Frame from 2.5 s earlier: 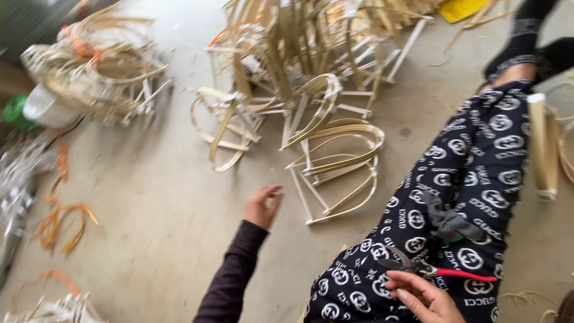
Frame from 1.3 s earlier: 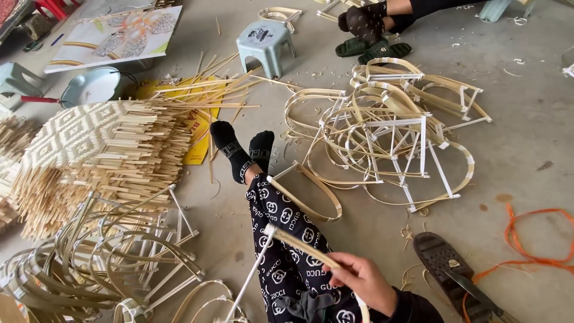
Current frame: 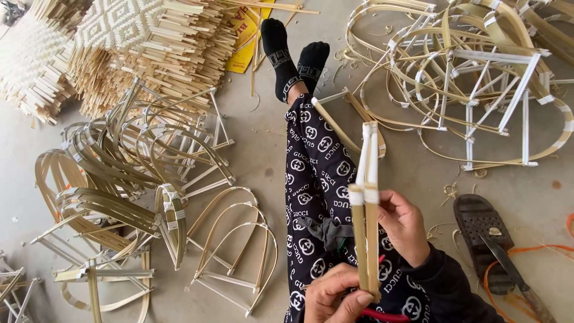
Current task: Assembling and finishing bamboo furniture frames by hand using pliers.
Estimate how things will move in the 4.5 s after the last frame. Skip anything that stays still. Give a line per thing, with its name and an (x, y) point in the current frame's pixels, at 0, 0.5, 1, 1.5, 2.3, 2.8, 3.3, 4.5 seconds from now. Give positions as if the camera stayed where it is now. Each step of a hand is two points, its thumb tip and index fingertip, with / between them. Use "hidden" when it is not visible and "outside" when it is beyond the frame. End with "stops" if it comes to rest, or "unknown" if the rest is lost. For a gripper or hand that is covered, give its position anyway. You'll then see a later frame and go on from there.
U-shaped bamboo frame with white crossbar: (366, 211) (345, 186) (298, 212) (298, 251) (313, 292) (326, 266) (336, 245) (310, 294)
red-handled pliers: (381, 292) (381, 292) (374, 289) (368, 287) (373, 244) (384, 238) (387, 217) (357, 249)
left hand: (371, 295)/(374, 281) (303, 252)/(300, 237) (263, 218)/(255, 201) (278, 206)/(283, 188) (296, 243)/(309, 233) unknown
right hand: (376, 207)/(371, 198) (380, 196)/(375, 189) (372, 262)/(371, 257) (363, 313)/(347, 288) (384, 255)/(375, 222) (362, 243)/(356, 222) (362, 228)/(362, 224) (372, 260)/(358, 213)

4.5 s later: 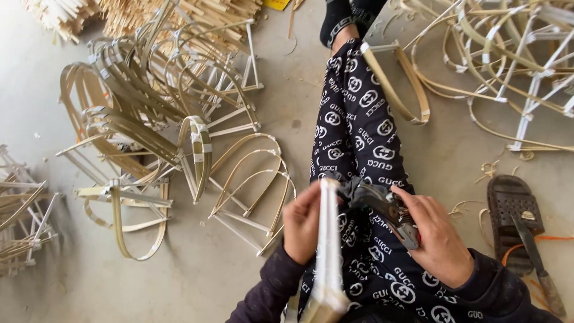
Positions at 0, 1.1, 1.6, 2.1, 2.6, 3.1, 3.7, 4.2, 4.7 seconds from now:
U-shaped bamboo frame with white crossbar: (327, 256) (573, 258) (565, 261) (431, 196) (514, 177) (527, 195) (428, 180) (369, 200) (490, 235)
red-handled pliers: (396, 220) hidden hidden (380, 250) stops
right hand: (398, 233)/(396, 184) (375, 204)/(383, 187) (371, 205)/(381, 192) (406, 204)/(392, 182) (441, 186)/(429, 167) (428, 186)/(419, 172) (470, 185)/(475, 172) (403, 234)/(413, 207) (377, 190)/(386, 175)

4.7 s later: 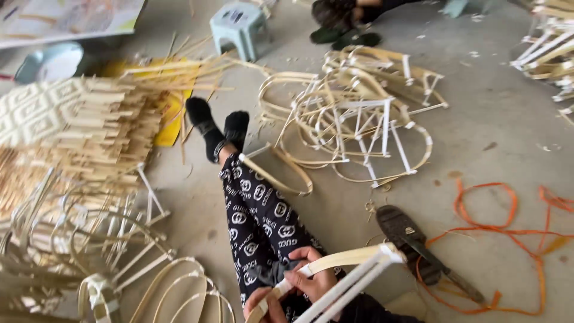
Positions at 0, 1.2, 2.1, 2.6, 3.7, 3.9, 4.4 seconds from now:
U-shaped bamboo frame with white crossbar: (327, 283) (245, 176) stops
U-shaped bamboo frame with white crossbar: hidden outside outside (258, 308) (213, 291) (241, 285) (241, 287)
left hand: (268, 295)/(261, 292) outside outside outside (204, 318)/(183, 292) outside/(227, 305) outside/(234, 311)

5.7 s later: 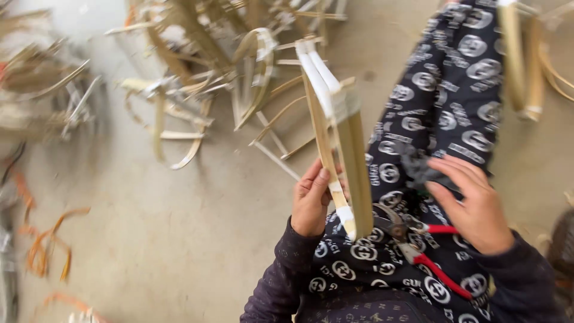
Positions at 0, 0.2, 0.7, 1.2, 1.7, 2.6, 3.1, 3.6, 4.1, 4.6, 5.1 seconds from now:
U-shaped bamboo frame with white crossbar: (336, 144) (219, 152) (65, 176) (102, 169) stops
U-shaped bamboo frame with white crossbar: (175, 130) (175, 130) (175, 130) (266, 135) (329, 159) stops
U-shaped bamboo frame with white crossbar: (166, 99) (166, 99) (166, 99) (166, 99) (163, 82) (199, 101) (16, 159) (86, 179) stops
U-shaped bamboo frame with white crossbar: (161, 117) (161, 117) (161, 117) (161, 117) (161, 117) (161, 117) (161, 117) (201, 139) (328, 142) (402, 175) (374, 187)
gray cloth: (422, 170) (422, 170) (422, 170) (422, 170) (422, 170) (422, 170) (422, 170) (422, 170) (422, 170) (422, 170) (431, 158)
left hand: (322, 171)/(329, 152) (224, 175)/(225, 161) (101, 169)/(99, 172) (287, 151)/(285, 131) (193, 80)/(170, 68) (253, 155)/(243, 135) (89, 171)/(58, 175) (212, 172)/(209, 173) (292, 190)/(300, 173) (349, 217)/(364, 202) (359, 226)/(378, 216)
right hand: (432, 187)/(435, 165) (440, 178)/(442, 163) (451, 171)/(453, 160) (434, 173)/(433, 161) (433, 176)/(431, 164) (420, 182)/(416, 169) (417, 181)/(413, 170) (419, 182)/(416, 172) (413, 189)/(408, 174) (452, 181)/(448, 160) (432, 175)/(442, 152)

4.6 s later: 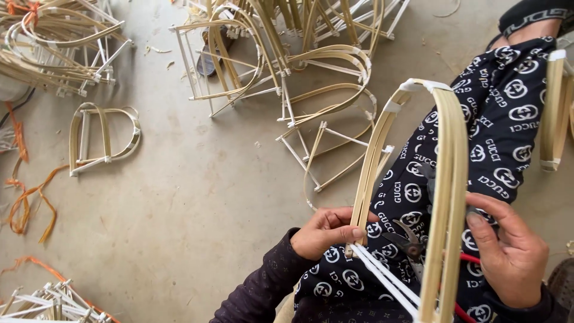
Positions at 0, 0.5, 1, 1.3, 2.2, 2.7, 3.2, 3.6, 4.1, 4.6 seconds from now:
U-shaped bamboo frame with white crossbar: (413, 202) (383, 208) (415, 233) (370, 214) (444, 192) (465, 237) (509, 243) (514, 245) (521, 275) (523, 278)
gray cloth: (448, 193) (447, 190) (397, 228) (445, 219) (482, 203) (448, 209) (452, 215) (435, 228) (529, 198) (520, 205)
left hand: (360, 232)/(375, 221) (367, 244)/(386, 237) (372, 250)/(383, 245) (352, 237)/(368, 225) (407, 281)/(401, 231) (405, 252)/(413, 220) (415, 244)/(430, 234) (421, 252)/(429, 247) (416, 272)/(421, 277) (414, 273)/(427, 270)
right hand: (469, 217)/(468, 196) (445, 207)/(459, 186) (400, 239)/(396, 221) (466, 228)/(456, 213) (496, 215)/(495, 196) (435, 210)/(438, 204) (449, 220)/(450, 200) (430, 231)/(426, 216) (502, 199)/(498, 194) (504, 207)/(495, 202)

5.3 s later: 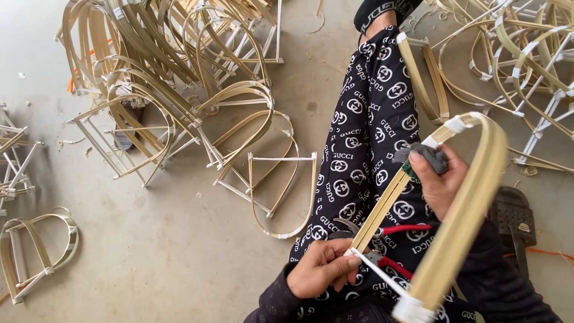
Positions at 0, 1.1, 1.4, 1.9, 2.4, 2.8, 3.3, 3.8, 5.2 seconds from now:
U-shaped bamboo frame with white crossbar: (429, 215) (362, 238) (349, 234) (388, 155) (354, 158) (354, 177) (314, 222) (286, 248) hidden
gray cloth: (423, 158) (365, 182) (390, 183) (370, 176) (363, 188) (386, 166) (392, 203) (366, 180) hidden
left hand: (357, 259)/(369, 252) (350, 237)/(361, 226) (340, 235)/(352, 224) (331, 226)/(331, 196) (332, 236)/(342, 247) (319, 234)/(324, 222) (262, 172)/(263, 154) (308, 190)/(313, 174) unknown
right hand: (416, 155)/(417, 152) (364, 183)/(369, 166) (372, 182)/(379, 160) (363, 179)/(366, 170) (352, 190)/(353, 178) (373, 164)/(383, 158) (379, 210)/(381, 186) (369, 205)/(368, 173) (388, 195)/(392, 149)

